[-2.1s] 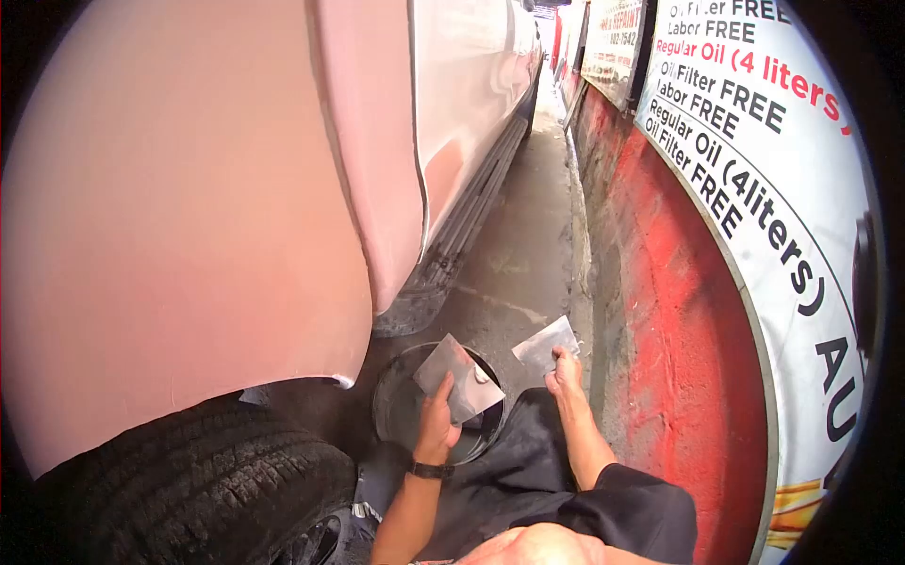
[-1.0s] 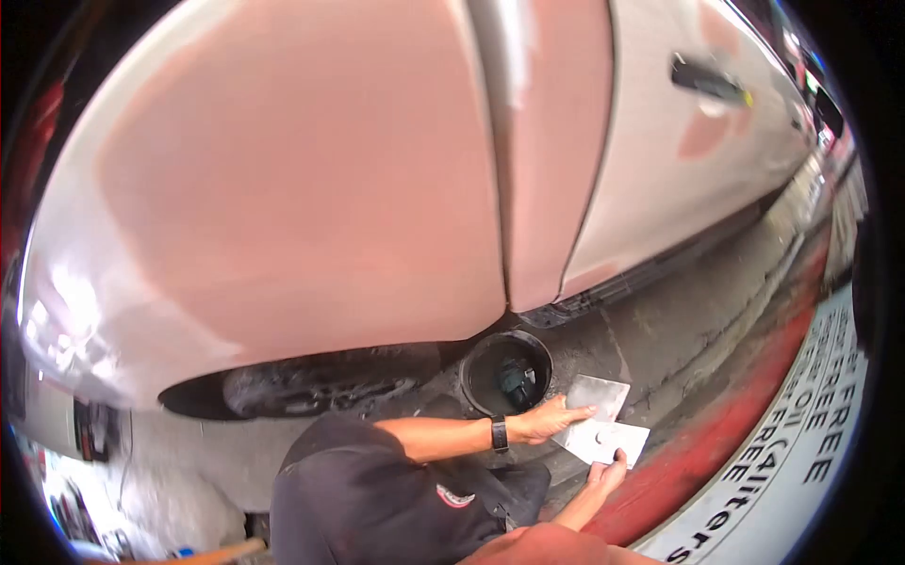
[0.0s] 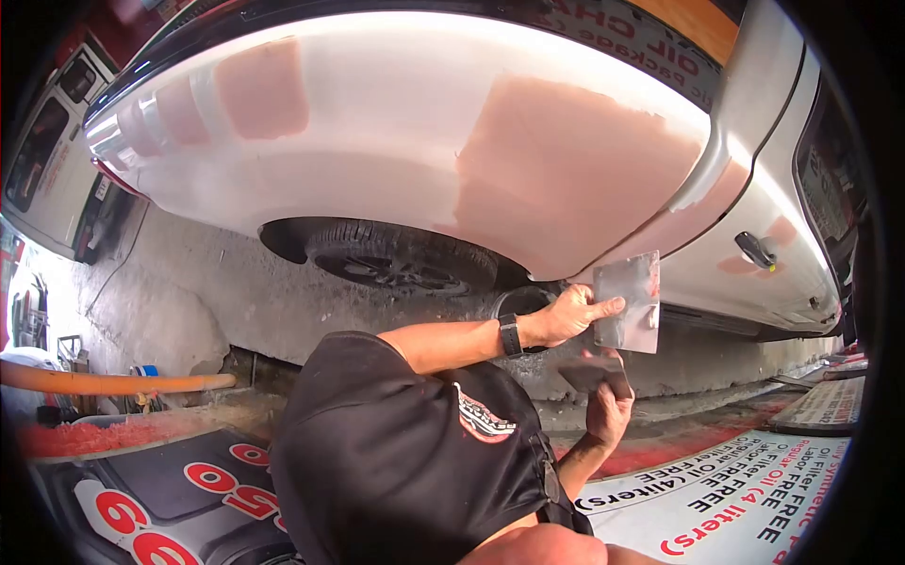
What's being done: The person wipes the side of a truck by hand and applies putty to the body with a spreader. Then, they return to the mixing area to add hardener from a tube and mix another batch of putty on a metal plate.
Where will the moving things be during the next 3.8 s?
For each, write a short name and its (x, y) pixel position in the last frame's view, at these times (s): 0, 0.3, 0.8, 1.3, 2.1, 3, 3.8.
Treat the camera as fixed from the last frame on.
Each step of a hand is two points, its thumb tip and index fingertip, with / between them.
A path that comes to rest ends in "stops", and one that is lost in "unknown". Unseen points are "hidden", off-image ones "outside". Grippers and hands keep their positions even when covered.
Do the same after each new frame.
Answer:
metal putty plate: (628, 302) (628, 311) (659, 305) (686, 300) (692, 302) (639, 281) (660, 266)
metal putty spreader: (594, 371) (595, 364) (635, 361) (655, 353) (664, 356) (617, 340) (648, 332)
left hand: (618, 303)/(625, 311) (618, 316)/(626, 320) (488, 389)/(510, 366) (307, 75)/(261, 52) (399, 81)/(319, 45) (607, 282)/(621, 292) (654, 265)/(625, 291)
right hand: (603, 387)/(603, 366) (604, 371)/(600, 378) (642, 368)/(641, 381) (665, 367)/(668, 352) (673, 367)/(674, 359) (620, 347)/(617, 331) (636, 351)/(640, 326)

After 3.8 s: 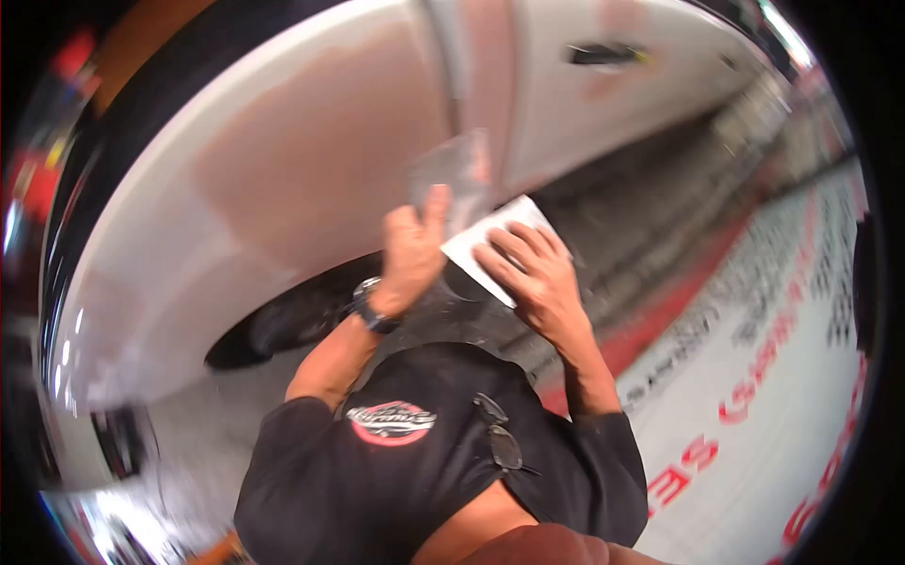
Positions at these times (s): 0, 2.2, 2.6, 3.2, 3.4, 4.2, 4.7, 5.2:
metal putty plate: (450, 179) hidden hidden (30, 316) (30, 308) stops
metal putty spreader: (502, 247) hidden (139, 268) (145, 250) (185, 272) (137, 249) (159, 286) (158, 278)

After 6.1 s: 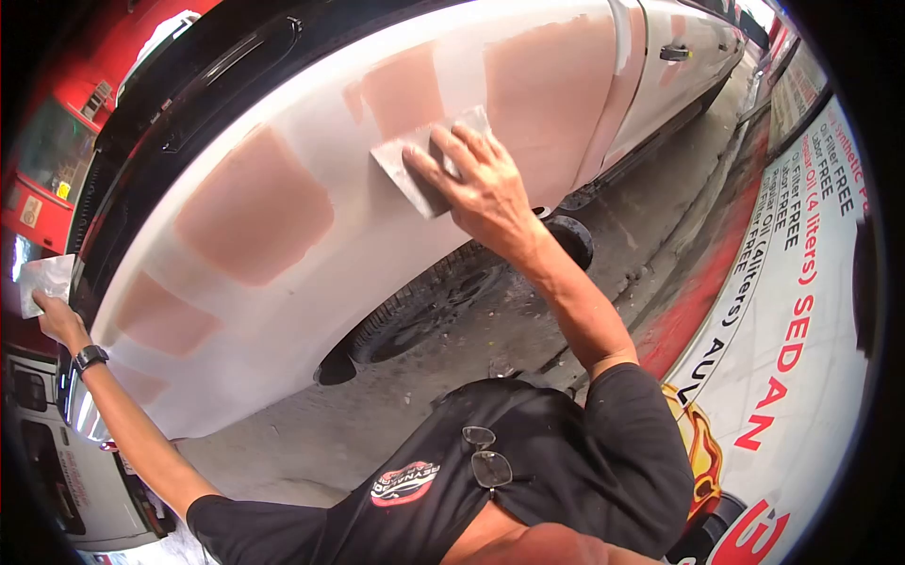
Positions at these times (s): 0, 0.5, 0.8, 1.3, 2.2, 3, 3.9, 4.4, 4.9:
metal putty plate: (47, 282) (284, 284) (336, 274) (103, 236) (63, 236) stops
metal putty spreader: (431, 160) (479, 216) (468, 256) (423, 175) (402, 124) (432, 114) (452, 90) (410, 105) (451, 104)
left hand: (38, 289)/(53, 297) (246, 299)/(251, 257) (300, 281)/(325, 283) (89, 263)/(93, 244) (48, 245)/(56, 239) stops
right hand: (447, 177)/(413, 146) (497, 248)/(466, 183) (498, 270)/(454, 251) (455, 188)/(406, 167) (432, 141)/(377, 116) (448, 131)/(410, 104) (464, 108)/(433, 83) (426, 127)/(386, 104) (477, 121)/(433, 89)

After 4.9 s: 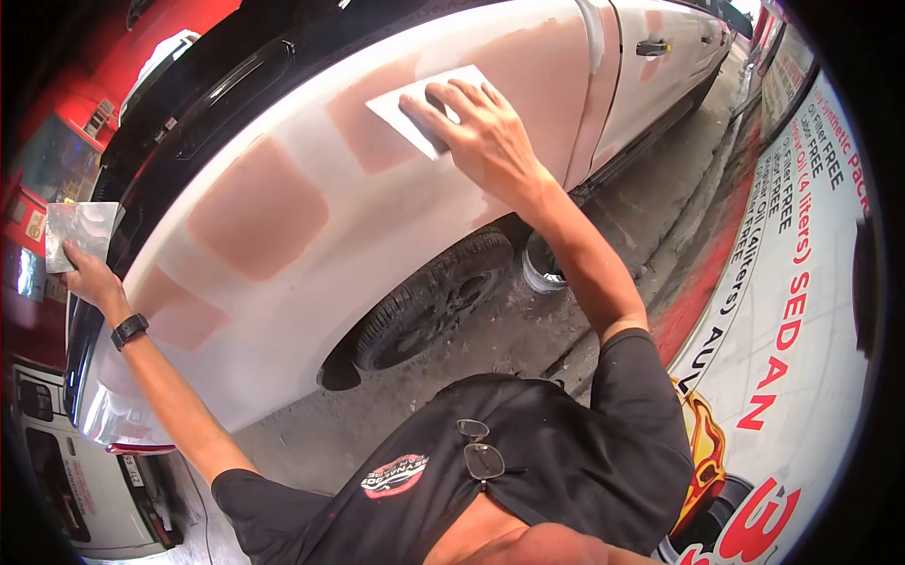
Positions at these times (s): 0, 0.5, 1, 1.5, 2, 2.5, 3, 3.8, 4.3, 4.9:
metal putty plate: (79, 234) (79, 235) (79, 234) (80, 234) (80, 234) (80, 234) (82, 232) (82, 233) (71, 266) (510, 266)
metal putty spreader: (426, 109) (414, 90) (439, 172) (396, 131) (423, 94) (431, 125) (426, 126) (422, 190) (569, 261) (593, 273)
left hand: (68, 240)/(68, 241) (68, 241)/(75, 246) (68, 237)/(78, 245) (67, 239)/(75, 242) (70, 237)/(72, 241) (70, 238)/(75, 245) (70, 236)/(76, 240) (68, 240)/(73, 242) (60, 284)/(62, 265) (507, 260)/(517, 249)
right hand: (450, 123)/(408, 97) (432, 105)/(397, 87) (449, 186)/(423, 162) (407, 147)/(371, 127) (447, 105)/(407, 78) (452, 147)/(410, 114) (444, 139)/(412, 112) (440, 217)/(401, 186) (576, 263)/(572, 260) (603, 297)/(596, 258)

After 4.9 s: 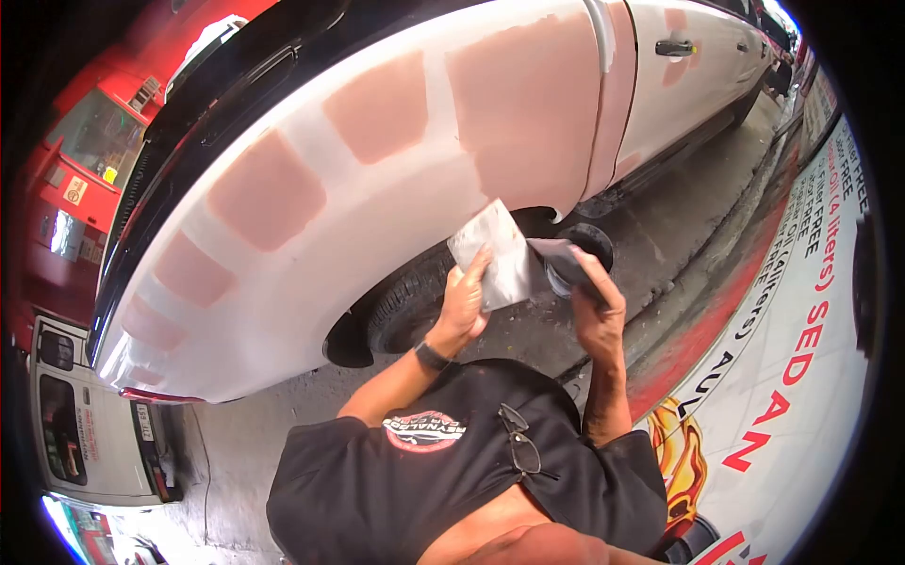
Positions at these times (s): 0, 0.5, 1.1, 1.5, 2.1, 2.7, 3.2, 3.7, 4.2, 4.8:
metal putty plate: (491, 256) (532, 204) (574, 239) (573, 267) (616, 323) (628, 368) (621, 367) (612, 382) (595, 341) (605, 324)
metal putty spreader: (567, 268) (617, 287) (556, 280) (606, 266) (665, 320) (668, 370) (673, 385) (660, 369) (643, 373) (589, 366)
left hand: (485, 249)/(500, 240) (504, 191)/(534, 195) (550, 223)/(554, 269) (564, 258)/(553, 294) (603, 322)/(616, 320) (604, 383)/(627, 379) (603, 377)/(613, 374) (599, 381)/(624, 382) (590, 350)/(583, 350) (594, 334)/(597, 344)
right hand: (579, 296)/(569, 252) (614, 307)/(623, 274) (545, 314)/(558, 272) (598, 299)/(614, 267) (680, 329)/(678, 320) (681, 392)/(675, 386) (686, 407)/(686, 400) (675, 392)/(676, 387) (655, 382)/(650, 377) (574, 392)/(592, 380)

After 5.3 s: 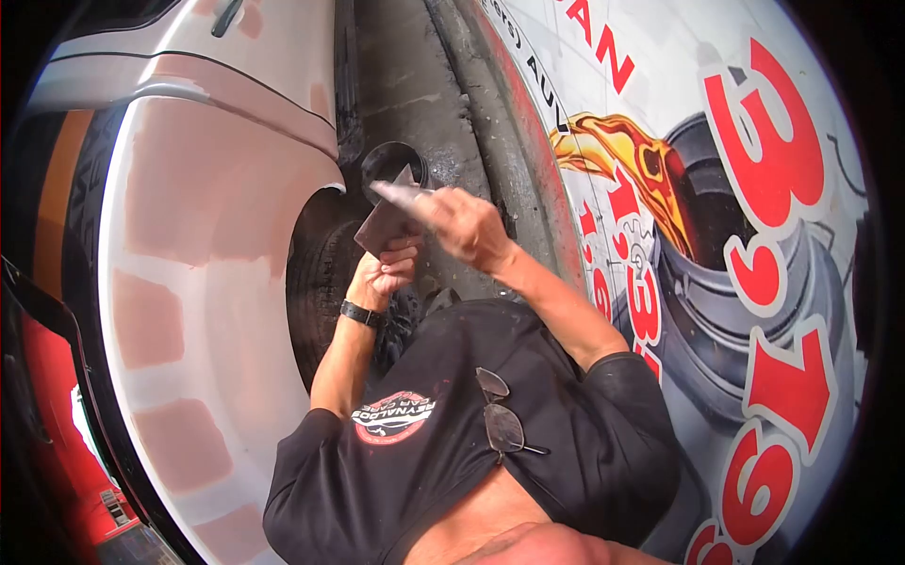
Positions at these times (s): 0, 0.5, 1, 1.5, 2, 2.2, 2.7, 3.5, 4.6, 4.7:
metal putty plate: (387, 220) (391, 205) (430, 189) (410, 168) (413, 189) (427, 213) (426, 179) (376, 243) (428, 251) (436, 270)
metal putty spreader: (404, 199) (482, 180) (497, 174) (440, 226) (433, 162) (490, 126) (495, 243) (489, 165) (452, 214) (478, 194)
left hand: (400, 229)/(401, 231) (367, 202)/(385, 193) (411, 185)/(422, 177) (396, 178)/(420, 182) (420, 196)/(430, 221) (425, 213)/(428, 225) (421, 174)/(428, 187) (386, 252)/(393, 249) (439, 258)/(443, 261) (416, 254)/(431, 250)
right hand: (436, 216)/(411, 193) (496, 153)/(482, 157) (505, 152)/(502, 155) (457, 238)/(436, 212) (450, 177)/(441, 154) (495, 109)/(505, 108) (500, 218)/(500, 214) (501, 140)/(486, 144) (467, 217)/(457, 207) (484, 201)/(475, 187)

